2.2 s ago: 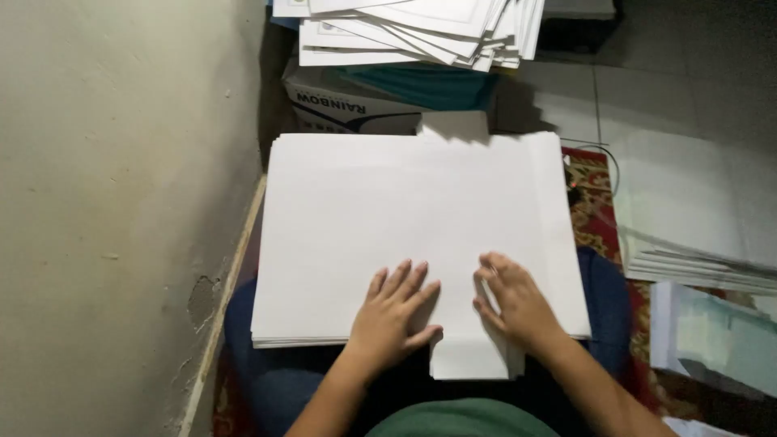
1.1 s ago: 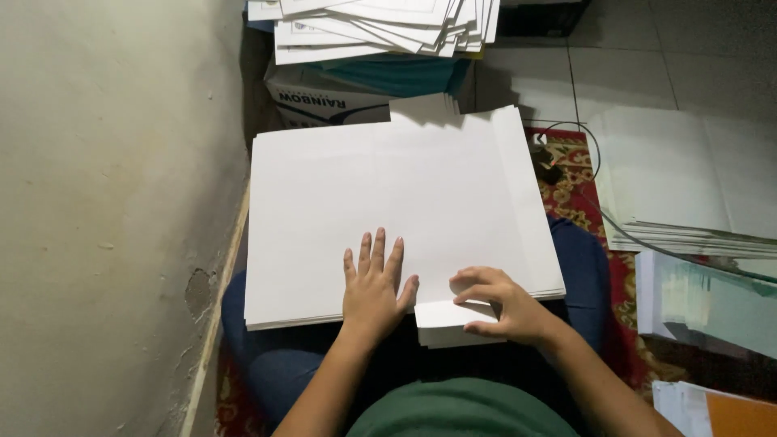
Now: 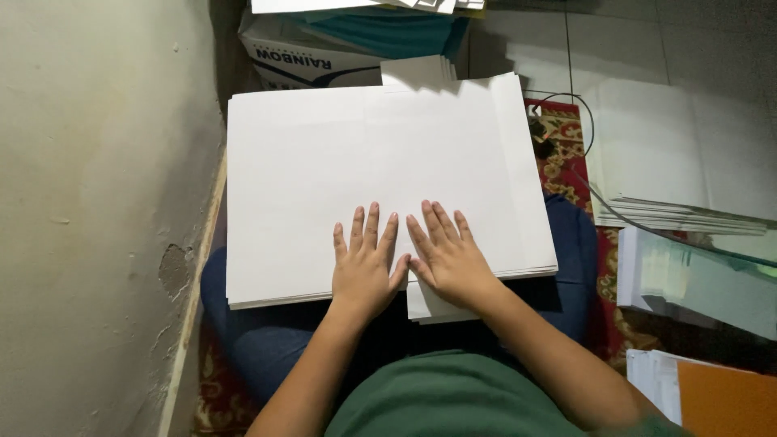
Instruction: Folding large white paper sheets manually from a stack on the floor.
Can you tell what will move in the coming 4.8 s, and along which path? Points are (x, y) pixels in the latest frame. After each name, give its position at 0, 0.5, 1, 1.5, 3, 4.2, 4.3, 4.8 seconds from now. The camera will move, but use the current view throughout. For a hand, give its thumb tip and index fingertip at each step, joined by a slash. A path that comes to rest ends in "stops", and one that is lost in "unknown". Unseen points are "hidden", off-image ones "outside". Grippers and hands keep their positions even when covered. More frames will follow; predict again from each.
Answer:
large white paper folder sheet: (386, 188) (387, 189) (388, 188) (391, 192) (354, 183) (282, 191) stops
left hand: (410, 257)/(395, 216) (406, 255)/(396, 216) (398, 255)/(395, 215) (432, 291)/(428, 244) (438, 276)/(446, 272) (408, 275)/(419, 249) stops
right hand: (409, 260)/(407, 220) (407, 249)/(407, 210) (437, 239)/(445, 197) (448, 236)/(460, 201) (502, 253)/(500, 219) (420, 245)/(422, 205) (417, 238)/(421, 197) (410, 178)/(418, 142)

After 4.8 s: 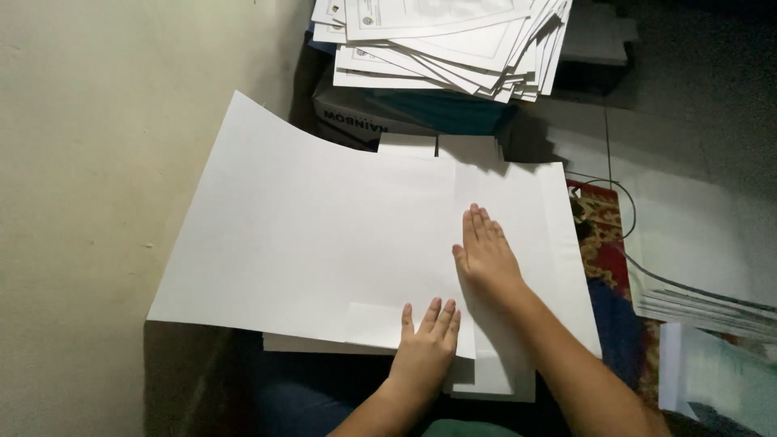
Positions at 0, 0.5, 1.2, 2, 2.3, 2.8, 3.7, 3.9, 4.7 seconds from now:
large white paper folder sheet: (330, 240) (334, 243) (332, 239) (434, 277) (489, 298) (447, 260) (442, 257) (445, 258) (453, 260)
left hand: (445, 338)/(457, 312) (445, 340)/(459, 311) (449, 341)/(459, 313) (472, 432)/(492, 403) (383, 304)/(378, 298) (387, 232)/(363, 210) (395, 237)/(380, 208) (394, 237)/(367, 209) (395, 238)/(379, 209)
right hand: (457, 245)/(468, 212) (458, 195)/(469, 168) (459, 234)/(470, 201) (570, 245)/(567, 212) (589, 253)/(580, 237) (524, 258)/(532, 237) (489, 217)/(513, 192) (505, 246)/(526, 217) (397, 242)/(401, 205)

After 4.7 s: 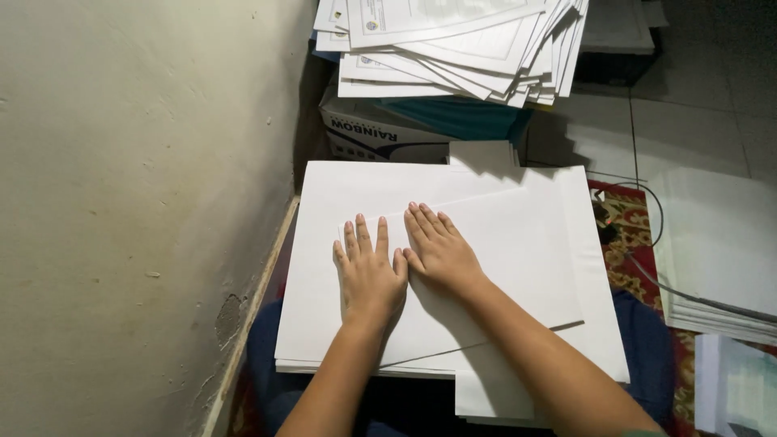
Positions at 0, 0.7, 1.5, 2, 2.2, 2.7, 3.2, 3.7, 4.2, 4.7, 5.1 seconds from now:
large white paper folder sheet: (461, 273) (450, 275) (452, 272) (453, 270) (453, 265) (450, 267) (445, 273) (451, 271) (452, 266) (444, 273) (451, 274)
left hand: (399, 253)/(382, 222) (394, 252)/(373, 221) (417, 283)/(403, 249) (418, 242)/(387, 216) (430, 247)/(401, 218) (440, 243)/(420, 214) outside (482, 299)/(485, 301) (410, 234)/(403, 207) (392, 250)/(372, 222) (388, 259)/(363, 233)
right hand: (404, 254)/(407, 215) (443, 233)/(462, 200) (469, 226)/(490, 200) (502, 245)/(528, 218) (506, 239)/(529, 212) (467, 226)/(494, 198) (466, 229)/(489, 202) (475, 230)/(494, 203) (426, 242)/(428, 204) (492, 226)/(517, 198) (469, 309)/(485, 265)

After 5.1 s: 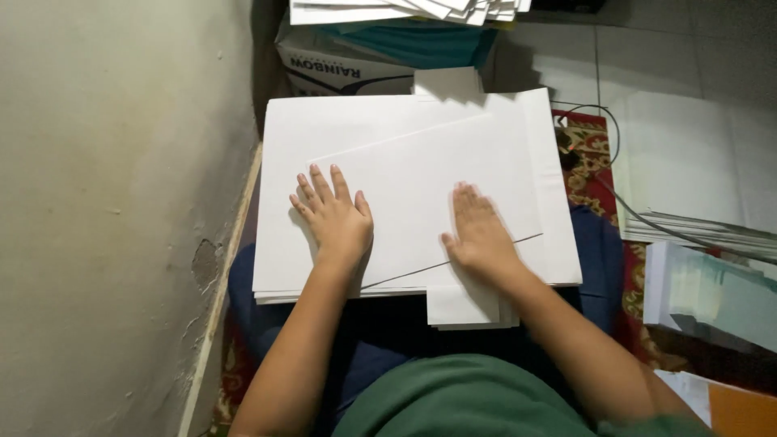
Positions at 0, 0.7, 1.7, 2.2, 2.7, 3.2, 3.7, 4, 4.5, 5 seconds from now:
large white paper folder sheet: (422, 203) (426, 199) (411, 225) (371, 96) (412, 223) (415, 188) outside outside stops
left hand: (360, 193)/(333, 170) (357, 171)/(331, 150) (325, 318)/(343, 270) (343, 305)/(360, 275) (366, 256)/(377, 260) (334, 217)/(350, 245) (371, 235)/(382, 228) (375, 236)/(387, 229) (397, 252)/(402, 227) (400, 244)/(394, 213)
right hand: (441, 235)/(455, 193) (491, 224)/(519, 192) (558, 224)/(575, 197) (529, 241)/(498, 227) (480, 276)/(472, 267) (492, 249)/(491, 254) outside outside (472, 310)/(474, 269) (473, 312)/(474, 264)

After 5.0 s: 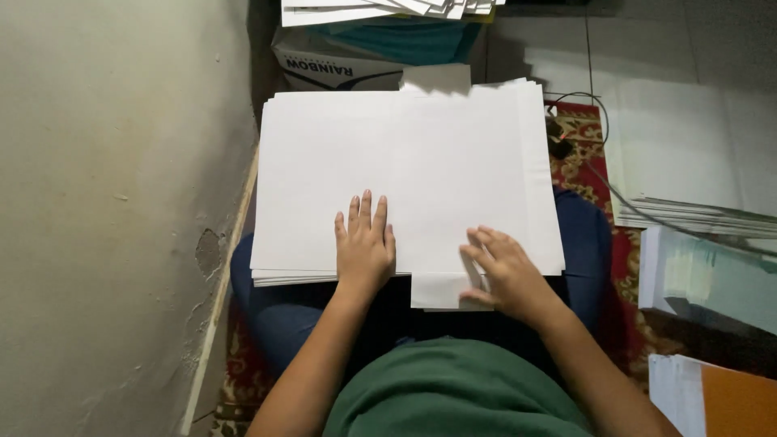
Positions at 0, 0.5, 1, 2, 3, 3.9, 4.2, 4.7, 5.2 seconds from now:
large white paper folder sheet: (407, 182) (407, 182) (405, 178) (402, 176) (401, 174) (402, 182) (403, 180) (396, 178) (353, 174)
left hand: (389, 229)/(384, 200) (379, 224)/(377, 199) (380, 232)/(382, 206) (425, 250)/(420, 216) (420, 245)/(414, 214) (423, 253)/(422, 221) (453, 267)/(454, 234) (449, 269)/(451, 237) (431, 260)/(461, 232)
right hand: (461, 294)/(461, 247) (463, 328)/(455, 263) (466, 313)/(447, 265) (433, 232)/(437, 200) (429, 223)/(437, 182) (513, 216)/(553, 193) (514, 217)/(553, 197) (526, 215)/(537, 188) (475, 238)/(465, 208)

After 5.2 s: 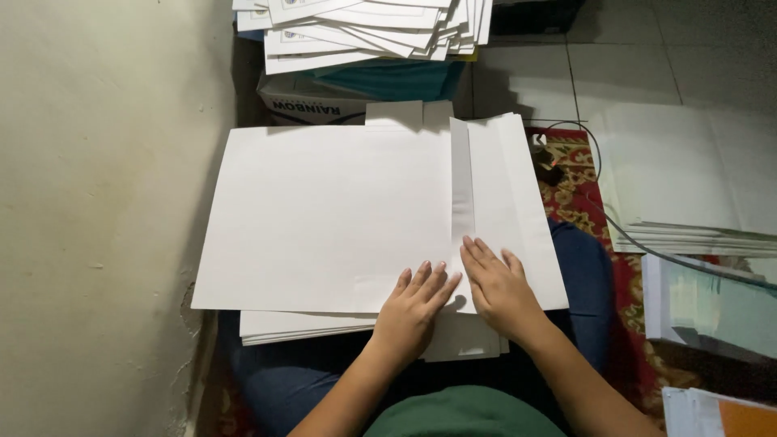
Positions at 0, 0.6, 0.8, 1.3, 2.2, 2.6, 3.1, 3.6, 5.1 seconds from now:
large white paper folder sheet: (342, 218) (340, 215) (340, 216) (345, 217) (406, 252) (408, 225) stops
left hand: (427, 306)/(457, 276) (437, 305)/(460, 289) (438, 307)/(460, 288) (437, 306)/(459, 285) (285, 271)/(289, 284) (315, 213)/(289, 191) (375, 209)/(352, 184) (365, 231)/(350, 190) (359, 248)/(325, 226)
right hand: (471, 280)/(460, 248) (458, 235)/(460, 202) (458, 258)/(461, 224) (449, 162)/(458, 134) (545, 186)/(543, 181) (486, 199)/(502, 175) (397, 243)/(404, 205) (321, 208)/(336, 173) (467, 223)/(484, 192)

